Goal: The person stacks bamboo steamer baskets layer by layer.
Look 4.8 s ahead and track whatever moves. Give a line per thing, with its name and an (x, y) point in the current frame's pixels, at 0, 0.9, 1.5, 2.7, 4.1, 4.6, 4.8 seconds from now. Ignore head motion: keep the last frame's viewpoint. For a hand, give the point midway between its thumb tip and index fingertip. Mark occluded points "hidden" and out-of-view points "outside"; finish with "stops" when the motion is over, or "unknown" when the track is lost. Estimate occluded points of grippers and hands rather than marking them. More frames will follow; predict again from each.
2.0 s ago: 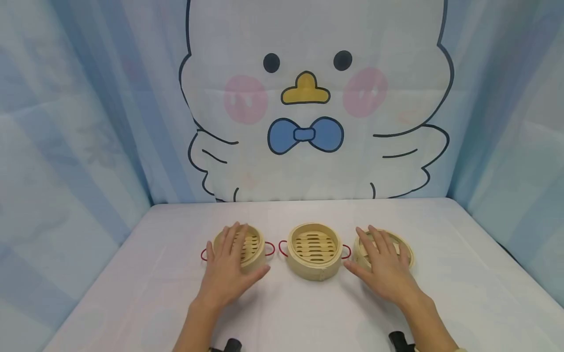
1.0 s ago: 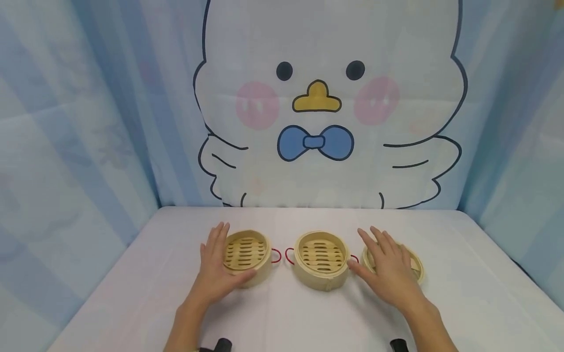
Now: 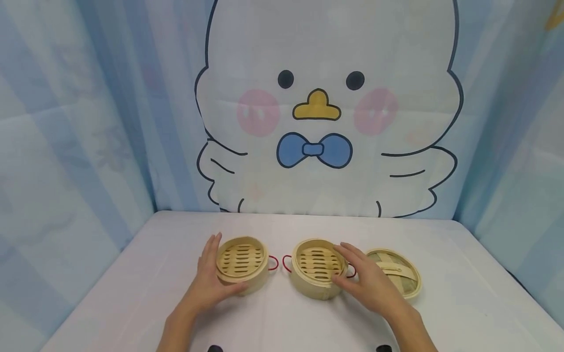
bamboo steamer basket with red handles: (318, 267) (317, 267) (317, 267) (312, 254) (262, 236) (245, 243) (241, 246)
right hand: (333, 259) (330, 280) (331, 285) (324, 268) (275, 251) (258, 256) (254, 258)

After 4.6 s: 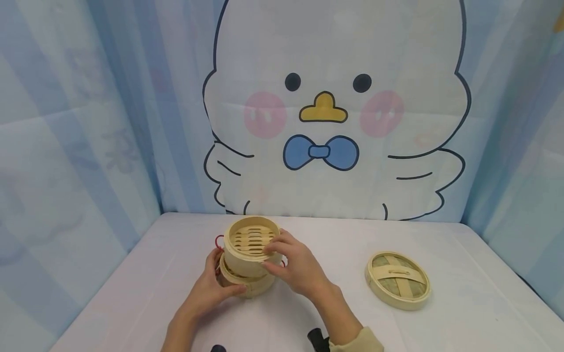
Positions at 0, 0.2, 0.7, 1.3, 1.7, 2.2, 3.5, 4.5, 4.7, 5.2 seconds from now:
bamboo steamer basket with red handles: (252, 244) (248, 248) stops
right hand: (266, 257) (262, 260) (257, 264) (253, 264) (251, 264) (251, 264) (308, 241) (404, 238) (410, 242) (407, 252)

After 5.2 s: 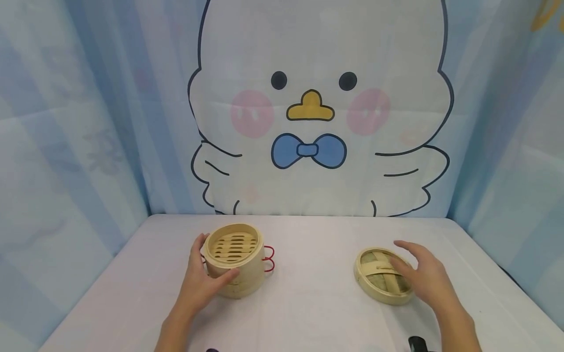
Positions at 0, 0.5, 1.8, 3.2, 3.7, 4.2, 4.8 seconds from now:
woven bamboo steamer lid: (385, 275) (385, 275) (385, 274) (374, 264) (353, 253) (330, 245) (304, 234)
right hand: (393, 249) (387, 258) (384, 267) (376, 257) (357, 246) (336, 238) (310, 228)

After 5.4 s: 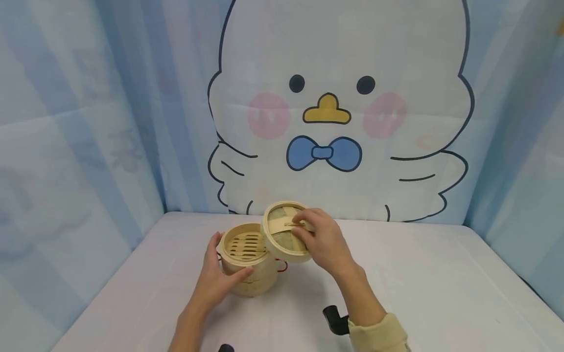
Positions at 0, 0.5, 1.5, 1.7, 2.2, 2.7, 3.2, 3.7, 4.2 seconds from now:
woven bamboo steamer lid: (289, 231) (276, 233) (257, 234) (253, 236) (248, 235) (245, 236) stops
right hand: (294, 226) (281, 229) (263, 231) (259, 231) (253, 229) (250, 229) stops

